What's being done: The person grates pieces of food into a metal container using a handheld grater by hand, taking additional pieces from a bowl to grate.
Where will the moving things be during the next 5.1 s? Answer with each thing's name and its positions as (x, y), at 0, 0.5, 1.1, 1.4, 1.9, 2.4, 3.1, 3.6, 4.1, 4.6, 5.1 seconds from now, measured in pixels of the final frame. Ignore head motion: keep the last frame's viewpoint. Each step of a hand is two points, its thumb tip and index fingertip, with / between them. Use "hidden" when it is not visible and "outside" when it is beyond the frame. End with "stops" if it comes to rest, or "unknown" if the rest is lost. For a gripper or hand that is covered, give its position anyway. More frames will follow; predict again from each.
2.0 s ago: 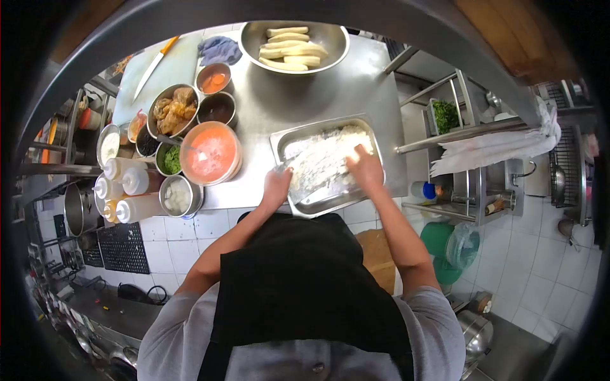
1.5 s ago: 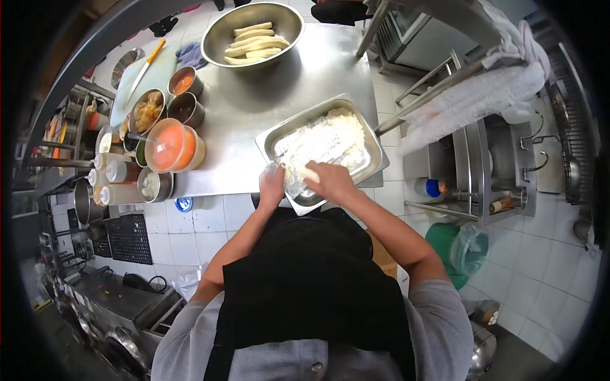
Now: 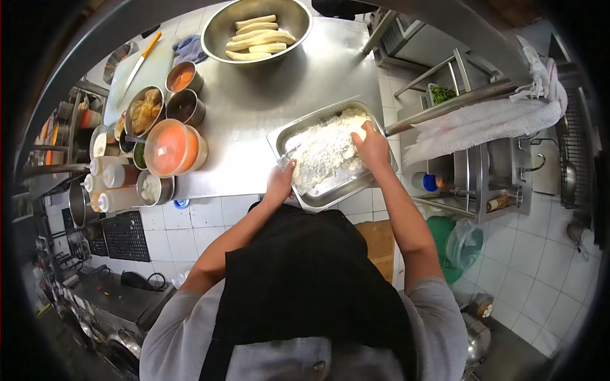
peeled plantain piece: (359, 131) (312, 174) (302, 162) (346, 127) (336, 148) (325, 162) (321, 153) (361, 137) (303, 164) (354, 135) (302, 166)
left hand: (294, 159)/(297, 173) (290, 153)/(290, 171) (285, 150)/(293, 165) (286, 151)/(292, 166) stops
right hand: (347, 137)/(357, 129) (314, 178)/(317, 166) (301, 165)/(306, 153) (340, 128)/(350, 124) (329, 149)/(338, 142) (321, 166)/(327, 152) (317, 156)/(325, 145) (350, 140)/(360, 135) (302, 170)/(309, 153) (342, 135)/(353, 129) (299, 171)/(306, 155)

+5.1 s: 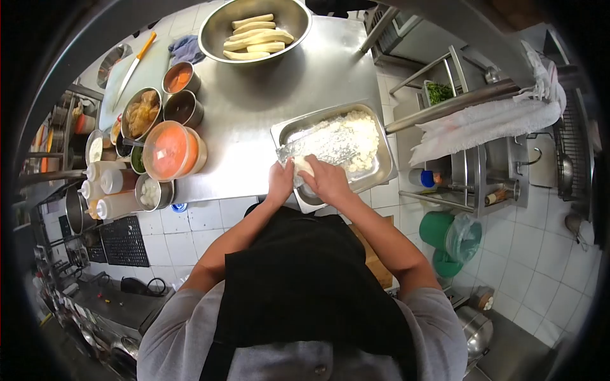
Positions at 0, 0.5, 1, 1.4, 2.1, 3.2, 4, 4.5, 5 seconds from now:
flat metal grater: (318, 149) (319, 151) (323, 147) (317, 145) (342, 119) (310, 146) (311, 150) stops
peeled plantain piece: (304, 167) (358, 138) (378, 137) (356, 182) (298, 167) (324, 153) (332, 153) (326, 148) (335, 142)
left hand: (290, 155)/(295, 164) (292, 159)/(296, 166) (292, 151)/(285, 169) (291, 147)/(274, 149) (330, 90)/(325, 101) (283, 143)/(280, 144) (290, 154)/(293, 163) (293, 153)/(294, 162) (291, 158)/(294, 164)
right hand: (302, 172)/(307, 155) (343, 143)/(355, 134) (373, 139)/(381, 131) (355, 188)/(356, 176) (299, 177)/(302, 156) (322, 157)/(327, 143) (328, 156)/(333, 145) (324, 153)/(329, 140) (331, 144)/(337, 133)

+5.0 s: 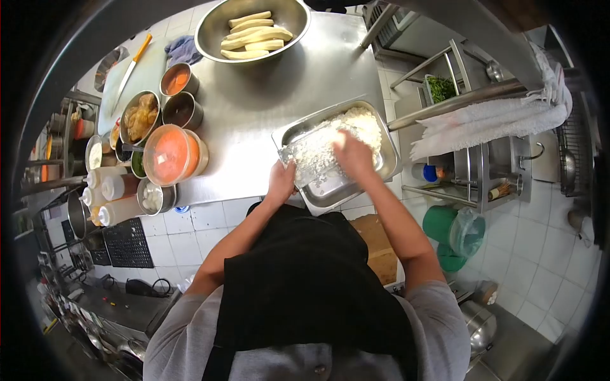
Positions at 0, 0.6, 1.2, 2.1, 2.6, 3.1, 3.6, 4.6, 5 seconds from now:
peeled plantain piece: (338, 140) (318, 159) (326, 151) (355, 134) (349, 135) (319, 156) (324, 151) (331, 156) (344, 138)
right hand: (334, 143)/(340, 131) (317, 163)/(318, 145) (324, 156)/(329, 142) (353, 140)/(360, 126) (347, 137)/(353, 123) (319, 159)/(325, 145) (327, 157)/(328, 143) (329, 161)/(335, 145) (340, 143)/(349, 129)

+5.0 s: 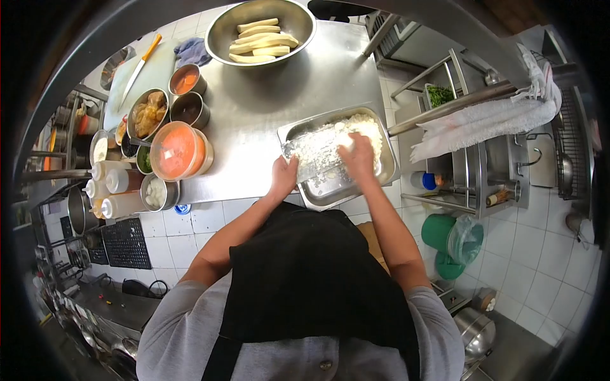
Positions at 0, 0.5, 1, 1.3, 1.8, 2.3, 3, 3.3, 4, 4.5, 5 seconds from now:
peeled plantain piece: (345, 142) (318, 161) (352, 136) (354, 137) (356, 135) (342, 144) (340, 146) (321, 154) (311, 156) (347, 132) (301, 170)
right hand: (341, 147)/(350, 133) (316, 167)/(319, 149) (348, 138)/(354, 127) (349, 142)/(354, 128) (353, 140)/(360, 127) (341, 150)/(348, 134) (336, 151)/(344, 134) (322, 159)/(327, 141) (320, 157)/(323, 139) (344, 137)/(349, 122) (303, 177)/(301, 159)

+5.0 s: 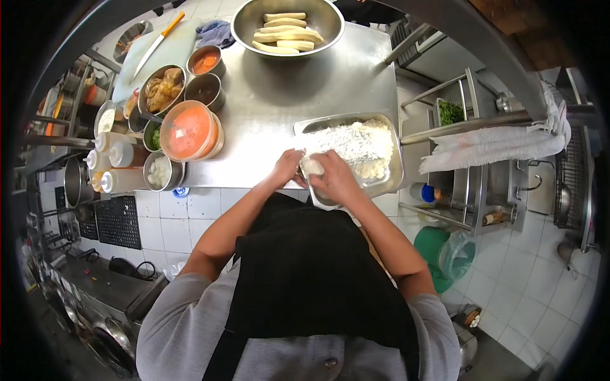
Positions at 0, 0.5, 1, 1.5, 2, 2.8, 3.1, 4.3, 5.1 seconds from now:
flat metal grater: (338, 146) (331, 151) (339, 154) (336, 154) (341, 149) (345, 150) (340, 155) (345, 161) (343, 163)
peeled plantain piece: (314, 167) (341, 135) (376, 145) (343, 150) (341, 157) (361, 153) (360, 151) (369, 148) (365, 147)
left hand: (303, 146)/(310, 156) (308, 152)/(311, 160) (312, 157)/(311, 159) (316, 159)/(313, 157) (313, 165)/(310, 170) (326, 134)/(322, 120) (319, 145)/(310, 128) (325, 168)/(316, 158) (319, 168)/(311, 163)
right hand: (314, 174)/(314, 155) (340, 139)/(347, 124) (370, 148)/(380, 135) (339, 155)/(347, 141) (338, 163)/(345, 147) (357, 154)/(364, 141) (356, 155)/(366, 143) (363, 154)/(372, 141) (359, 150)/(370, 139)

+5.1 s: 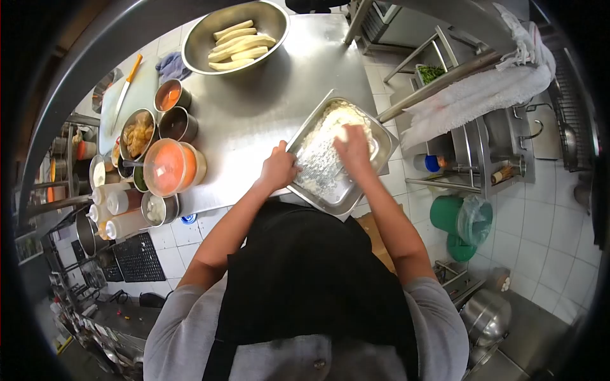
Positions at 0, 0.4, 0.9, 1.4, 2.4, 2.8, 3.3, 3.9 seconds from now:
flat metal grater: (323, 156) (323, 154) (323, 161) (308, 166) stops
peeled plantain piece: (340, 135) (346, 133) (352, 141) (333, 149) (323, 156) (317, 154) (315, 156) (328, 148)
left hand: (300, 167)/(291, 165) (300, 166)/(293, 164) (301, 158)/(291, 171) (290, 185)/(290, 188) (294, 179)/(295, 175) stops
right hand: (335, 139)/(343, 126) (344, 134)/(350, 122) (350, 145)/(353, 135) (328, 154)/(331, 140) (319, 156)/(319, 149) (315, 160)/(317, 145) (317, 162)/(313, 146) (326, 152)/(330, 138)

